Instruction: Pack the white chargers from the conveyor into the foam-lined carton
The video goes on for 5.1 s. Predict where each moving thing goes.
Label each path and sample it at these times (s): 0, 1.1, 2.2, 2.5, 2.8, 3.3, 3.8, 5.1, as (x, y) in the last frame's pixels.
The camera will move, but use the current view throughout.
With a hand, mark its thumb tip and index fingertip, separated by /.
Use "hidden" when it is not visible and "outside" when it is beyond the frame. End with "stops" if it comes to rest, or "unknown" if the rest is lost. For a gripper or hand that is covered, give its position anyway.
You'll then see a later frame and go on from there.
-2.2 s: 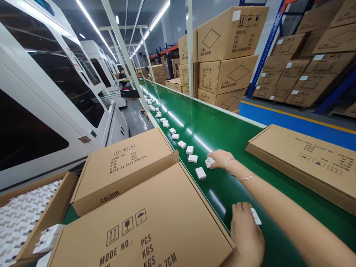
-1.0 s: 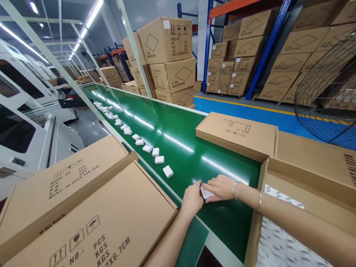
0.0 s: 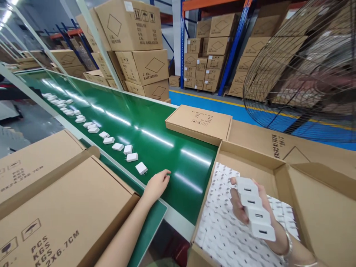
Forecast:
bunch of four white chargers: (255, 208) (253, 199) hidden hidden hidden hidden hidden hidden
pair of white chargers: (132, 157) (132, 157) (132, 157) (150, 171) (169, 155) (176, 174) (191, 179) (279, 172)
left hand: (168, 176)/(172, 174) (170, 176)/(172, 175) (163, 182)/(158, 175) (162, 183)/(161, 178) (160, 180)/(165, 172) (166, 182)/(168, 166) (165, 179)/(170, 174) (168, 178)/(171, 176)
right hand: (247, 178)/(232, 184) (253, 172)/(245, 191) (189, 156)/(188, 154) (136, 169)/(139, 164) (160, 162)/(156, 152) (175, 183)/(168, 173) (185, 182)/(182, 180) (273, 175)/(273, 171)

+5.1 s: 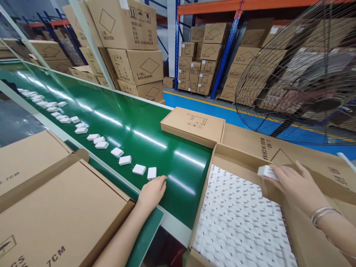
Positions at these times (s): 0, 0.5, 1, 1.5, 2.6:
bunch of four white chargers: (152, 173) (155, 176) (137, 173) (122, 160) (172, 178)
left hand: (164, 182)/(167, 180) (161, 179)/(154, 173) (158, 177)/(163, 169) (156, 175)/(155, 165) (167, 186)/(164, 178)
right hand: (265, 176)/(264, 172) (244, 176)/(241, 173) (123, 170)/(124, 165) (119, 161)/(123, 158) (177, 183)/(174, 176)

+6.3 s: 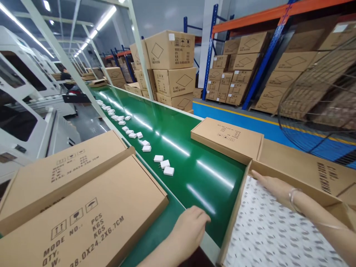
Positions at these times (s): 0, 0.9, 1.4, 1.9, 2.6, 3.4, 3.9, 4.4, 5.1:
bunch of three white chargers: (169, 171) hidden hidden (183, 166) (211, 224) (233, 249) (257, 239) hidden hidden
left hand: (202, 224)/(209, 226) (199, 211)/(197, 212) (199, 209)/(202, 206) (191, 200)/(189, 189) (213, 237)/(211, 211) (224, 261)/(215, 210) (196, 200)/(198, 200) (197, 201)/(198, 206) (196, 204)/(196, 208)

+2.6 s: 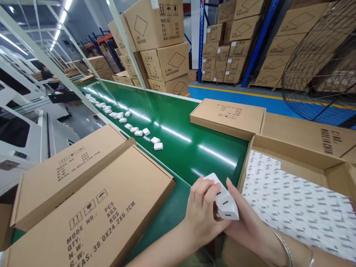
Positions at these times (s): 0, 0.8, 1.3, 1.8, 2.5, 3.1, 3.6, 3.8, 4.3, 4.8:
bunch of three white chargers: (221, 197) (244, 216) (268, 205) hidden hidden hidden hidden hidden hidden hidden
bunch of three white chargers: (159, 146) (159, 146) (159, 146) (159, 146) (159, 146) (181, 164) (172, 152) (173, 151) (173, 156) (173, 156)
left hand: (223, 208)/(219, 186) (236, 227)/(224, 185) (203, 179)/(205, 179) (204, 180)/(205, 184) (203, 183)/(203, 186) (204, 185)/(202, 187) (203, 184)/(202, 186) (204, 185)/(202, 187) stops
right hand: (226, 181)/(208, 186) (230, 183)/(227, 200) (248, 174)/(246, 187) (284, 155)/(283, 160) (229, 148)/(227, 147) (175, 165)/(173, 161) (173, 158)/(171, 152) (175, 154)/(172, 151) (166, 150)/(165, 144) (186, 142)/(179, 136)

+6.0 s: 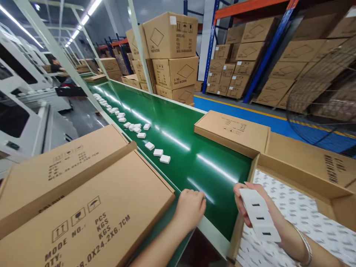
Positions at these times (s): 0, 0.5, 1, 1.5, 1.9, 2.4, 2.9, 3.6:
bunch of three white chargers: (259, 214) (311, 242) hidden hidden hidden hidden hidden hidden
bunch of three white chargers: (165, 159) (165, 159) (165, 159) (165, 159) (177, 169) (165, 157) (165, 160) (181, 163)
left hand: (203, 200)/(203, 202) (206, 202)/(206, 203) (206, 200)/(206, 204) (206, 204)/(204, 206) stops
right hand: (242, 182)/(239, 198) (273, 198)/(267, 215) unknown

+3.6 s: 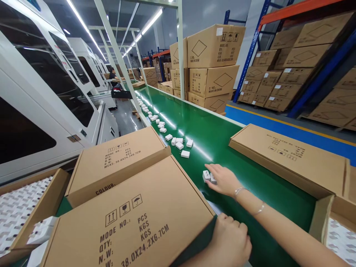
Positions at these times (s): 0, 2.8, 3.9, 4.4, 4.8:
pair of white chargers: (185, 154) (197, 163) (355, 235) outside hidden
right hand: (208, 181)/(206, 169) (198, 165)/(199, 162) (306, 225)/(282, 212) outside unknown

